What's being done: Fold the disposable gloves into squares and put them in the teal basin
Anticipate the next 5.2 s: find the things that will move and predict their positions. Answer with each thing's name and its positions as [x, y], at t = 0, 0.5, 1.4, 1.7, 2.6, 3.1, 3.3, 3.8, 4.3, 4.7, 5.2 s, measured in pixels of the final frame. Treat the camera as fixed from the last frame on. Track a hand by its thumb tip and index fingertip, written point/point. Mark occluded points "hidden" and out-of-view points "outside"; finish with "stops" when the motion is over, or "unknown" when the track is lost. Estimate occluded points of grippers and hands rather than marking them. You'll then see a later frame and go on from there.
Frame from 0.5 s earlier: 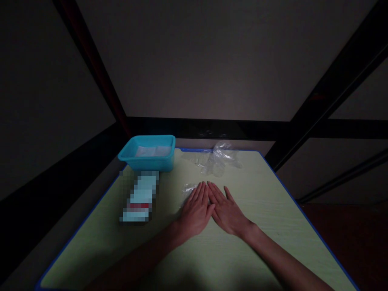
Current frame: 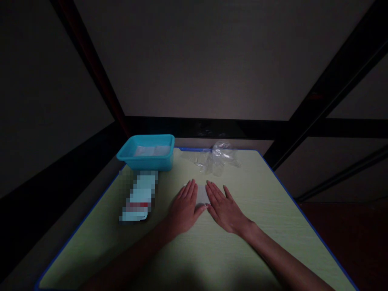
clear folded disposable plastic glove: [201, 194] [200, 194] [202, 194] [202, 194] [204, 194] [204, 193] [205, 194] [205, 199] [202, 209] [199, 208] [197, 198]
left hand: [206, 206]/[198, 186] [193, 203]/[189, 185] [188, 209]/[194, 194] [190, 210]/[196, 198] [198, 216]/[204, 205] [199, 213]/[204, 202] [201, 209]/[203, 197] [200, 210]/[206, 203] [193, 218]/[203, 211] [185, 217]/[192, 201] [181, 217]/[186, 197]

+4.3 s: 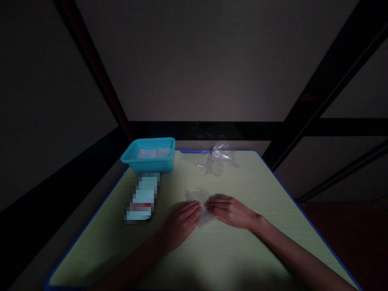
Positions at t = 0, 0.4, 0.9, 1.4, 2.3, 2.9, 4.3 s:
clear folded disposable plastic glove: [202, 208] [200, 207] [197, 198] [196, 196] [197, 198] [195, 197] [199, 205]
left hand: [194, 217]/[204, 210] [186, 217]/[192, 200] [182, 216]/[187, 196] [184, 211]/[192, 200] unknown
right hand: [212, 215]/[206, 213] [210, 208]/[207, 211] [203, 195]/[207, 199] [204, 193]/[201, 191] [201, 222]/[195, 195] [196, 206]/[198, 207] [200, 196]/[203, 196]

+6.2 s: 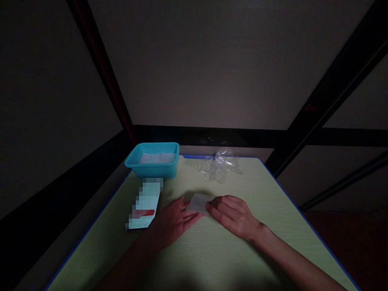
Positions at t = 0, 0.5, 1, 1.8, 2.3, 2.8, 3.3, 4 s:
clear folded disposable plastic glove: [200, 204] [199, 209] [195, 206] [173, 152] [163, 145] [149, 157] [147, 164] [145, 163]
left hand: [186, 202]/[196, 199] [194, 211]/[186, 184] [189, 205]/[186, 179] [153, 162]/[155, 156] [152, 182]/[159, 173] stops
right hand: [213, 212]/[206, 212] [217, 202]/[209, 191] [190, 198]/[190, 179] [171, 142]/[172, 131] [160, 138]/[156, 128] [145, 157]/[135, 150] [142, 163]/[137, 157] [146, 168]/[145, 164]

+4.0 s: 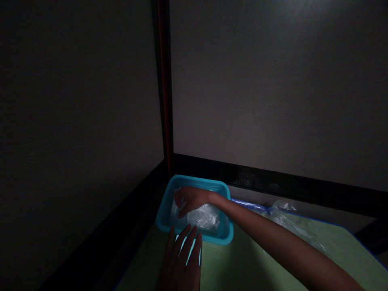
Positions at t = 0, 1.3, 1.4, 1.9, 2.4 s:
right hand: [181, 217]/[180, 211] [182, 218]/[174, 211] [183, 219]/[173, 212] [183, 222]/[173, 213] [185, 221]/[173, 217]

